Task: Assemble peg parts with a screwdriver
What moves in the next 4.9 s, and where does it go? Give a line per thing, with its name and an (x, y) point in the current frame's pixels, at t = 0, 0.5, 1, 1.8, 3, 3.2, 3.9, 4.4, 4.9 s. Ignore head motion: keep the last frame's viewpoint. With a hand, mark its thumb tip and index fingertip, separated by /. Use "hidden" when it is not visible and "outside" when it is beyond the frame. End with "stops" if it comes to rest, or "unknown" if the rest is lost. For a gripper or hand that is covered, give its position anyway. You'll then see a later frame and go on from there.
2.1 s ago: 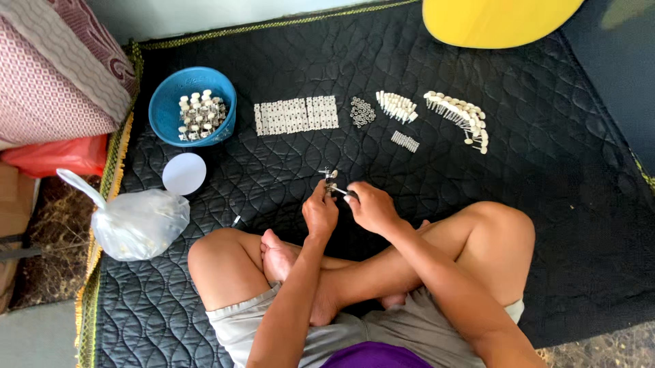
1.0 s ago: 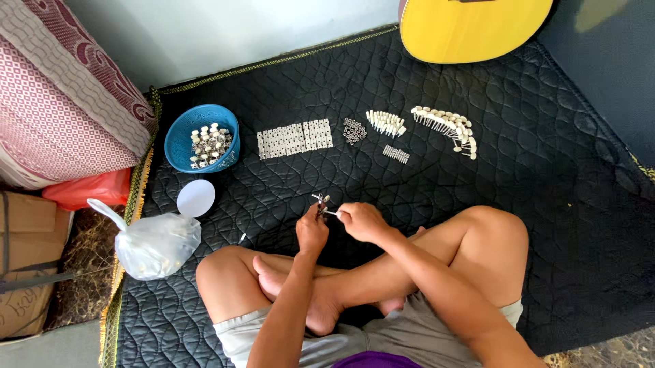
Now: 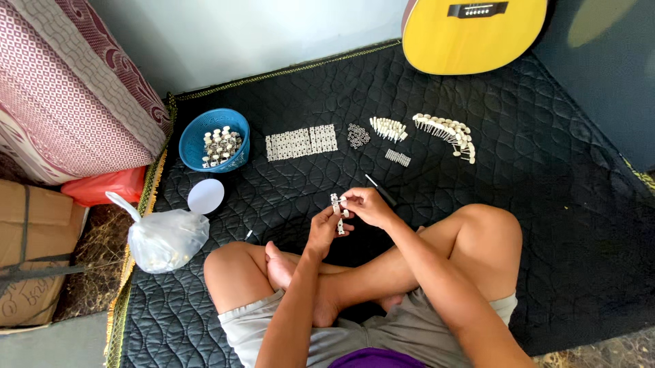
metal tuner plate assembly: (338, 213) (338, 213) (338, 207) (340, 215) (341, 195) (339, 192) (337, 192) (337, 192) (343, 194)
tuning key with cream button: (471, 160) (471, 160) (471, 160) (471, 160) (470, 158) (473, 162) (469, 162) (466, 164) (380, 160)
left hand: (339, 210)/(344, 205) (339, 211)/(342, 205) (344, 215)/(342, 203) (347, 210)/(345, 209) (345, 200)/(341, 189) (342, 196)/(339, 185) (340, 196)/(338, 184) (339, 197)/(337, 184) (345, 198)/(345, 189)
right hand: (342, 205)/(339, 198) (342, 202)/(340, 196) (342, 198)/(341, 191) (339, 200)/(336, 198) (469, 161)/(479, 163) (471, 165)/(479, 162) (467, 167)/(476, 161) (464, 167)/(473, 164) (384, 167)/(380, 163)

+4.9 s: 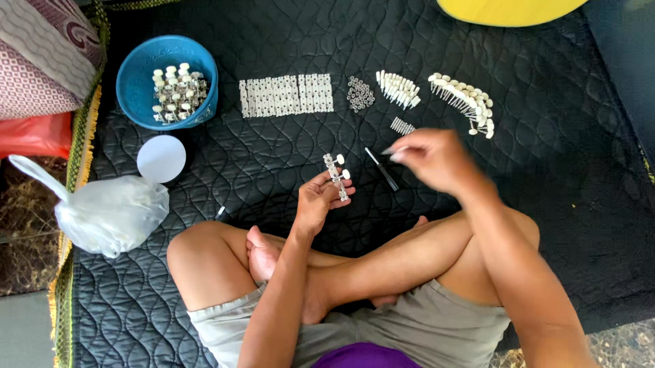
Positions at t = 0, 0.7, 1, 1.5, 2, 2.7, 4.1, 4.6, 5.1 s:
tuning key with cream button: (394, 152) (349, 196) (349, 196) (348, 198) (349, 196) (347, 195) (350, 199) (346, 192) (345, 193)
right hand: (395, 157)/(391, 152) (350, 194)/(343, 192) (348, 193)/(340, 192) (348, 196)/(341, 198) (350, 195)/(342, 197) (348, 194)/(340, 190) (351, 199)/(354, 208) (347, 189)/(352, 201) (348, 197)/(342, 186)

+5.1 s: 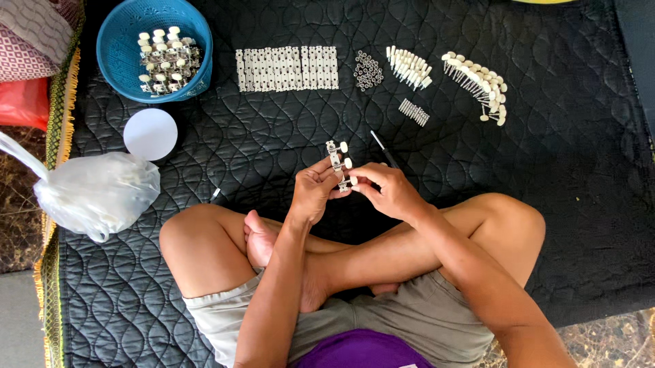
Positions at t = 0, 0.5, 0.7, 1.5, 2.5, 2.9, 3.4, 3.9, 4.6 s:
metal tuner plate assembly: (338, 167) (339, 165) (341, 167) (335, 163) (324, 159) (327, 163) (331, 164) (334, 163) (340, 162)
tuning key with cream button: (352, 181) (354, 180) (355, 180) (352, 174) (344, 167) (337, 181) (343, 179) (349, 172) (358, 148)
small metal string post: hidden hidden hidden (427, 120) (423, 125) (359, 170) (346, 173) (351, 180) hidden
left hand: (343, 173)/(341, 155) (344, 172)/(340, 153) (347, 173)/(344, 155) (335, 158)/(336, 156) (319, 154)/(324, 153) (323, 157)/(330, 151) (327, 156)/(331, 152) (329, 155)/(331, 155) (319, 156)/(331, 167)
right hand: (354, 185)/(349, 173) (353, 176)/(358, 191) (354, 179)/(357, 192) (431, 110)/(428, 104) (428, 131)/(429, 127) (364, 170)/(358, 163) (350, 174)/(346, 169) (349, 175)/(343, 167) (361, 155)/(357, 166)

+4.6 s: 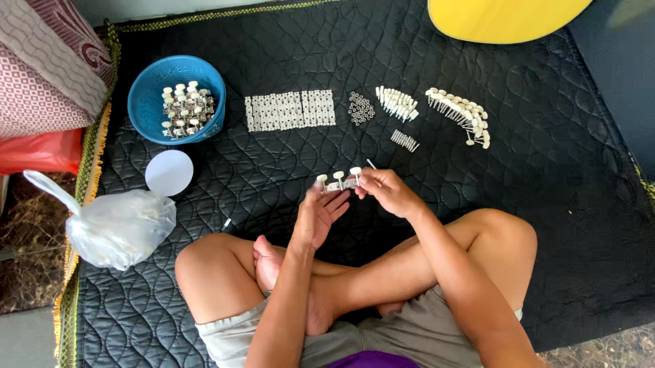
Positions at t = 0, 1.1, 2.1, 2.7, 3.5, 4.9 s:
metal tuner plate assembly: (340, 185) (347, 197) (329, 179) (328, 178) (328, 182) (333, 186)
tuning key with cream button: (355, 172) (343, 187) (320, 174) (319, 173) (322, 176) (327, 181)
small metal gear: hidden hidden (361, 126) (349, 157) (331, 178) (337, 183)
left hand: (320, 181)/(332, 191) (351, 198)/(355, 200) (330, 180)/(338, 182) (328, 182)/(334, 179) (331, 182)/(337, 181) (331, 188)/(337, 187)
right hand: (358, 178)/(355, 188) (352, 183)/(352, 196) (359, 126)/(363, 127) (350, 155)/(350, 151) (333, 177)/(329, 178) (334, 183)/(337, 179)

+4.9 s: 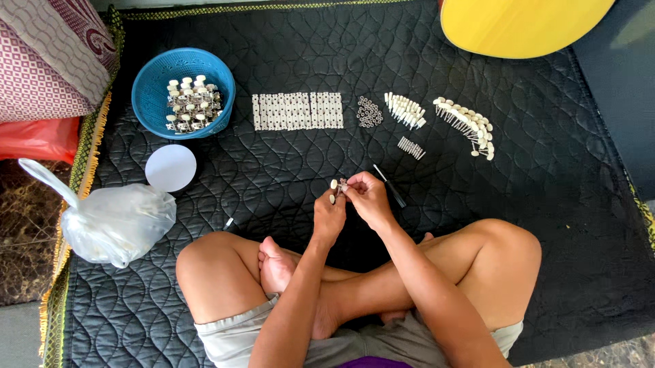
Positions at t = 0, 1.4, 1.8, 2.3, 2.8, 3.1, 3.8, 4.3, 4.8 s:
black-handled screwdriver: (390, 186) (388, 185) (369, 172) (376, 186) (376, 188) (375, 189) (373, 194) (369, 197) (370, 198)
left hand: (338, 191)/(343, 191) (337, 198)/(343, 199) (338, 200)/(341, 197) (345, 201)/(348, 200) (345, 203)/(346, 202) (346, 203)/(347, 204) (344, 204)/(343, 202) (341, 197)/(336, 188) (338, 194)/(332, 183)
right hand: (341, 187)/(344, 183) (385, 192)/(391, 180) (380, 179)/(364, 169) (376, 186)/(373, 189) (372, 188)/(373, 192) (371, 190)/(374, 194) (372, 194)/(372, 198) (373, 201)/(368, 199) (369, 208)/(372, 198)

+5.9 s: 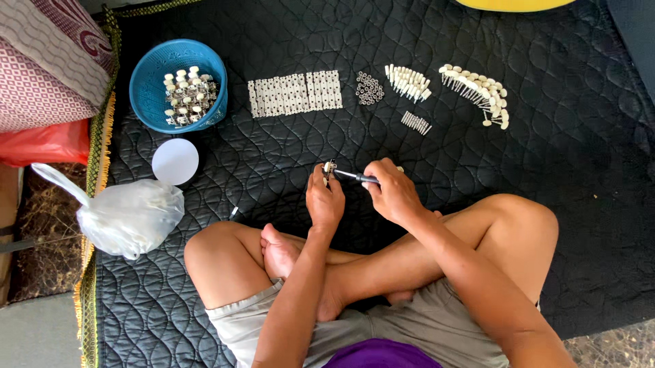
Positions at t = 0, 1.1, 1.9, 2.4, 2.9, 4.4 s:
metal tuner plate assembly: (329, 172) (329, 171) (331, 171) (331, 170) (333, 172) (355, 192)
tuning key with cream button: (327, 167) (326, 167) (329, 167) (328, 167) (331, 168) (362, 178)
left hand: (330, 177)/(321, 164) (329, 174)/(319, 161) (332, 176)/(324, 162) (331, 175)/(322, 163) (333, 176)/(326, 163) (354, 184)/(357, 185)

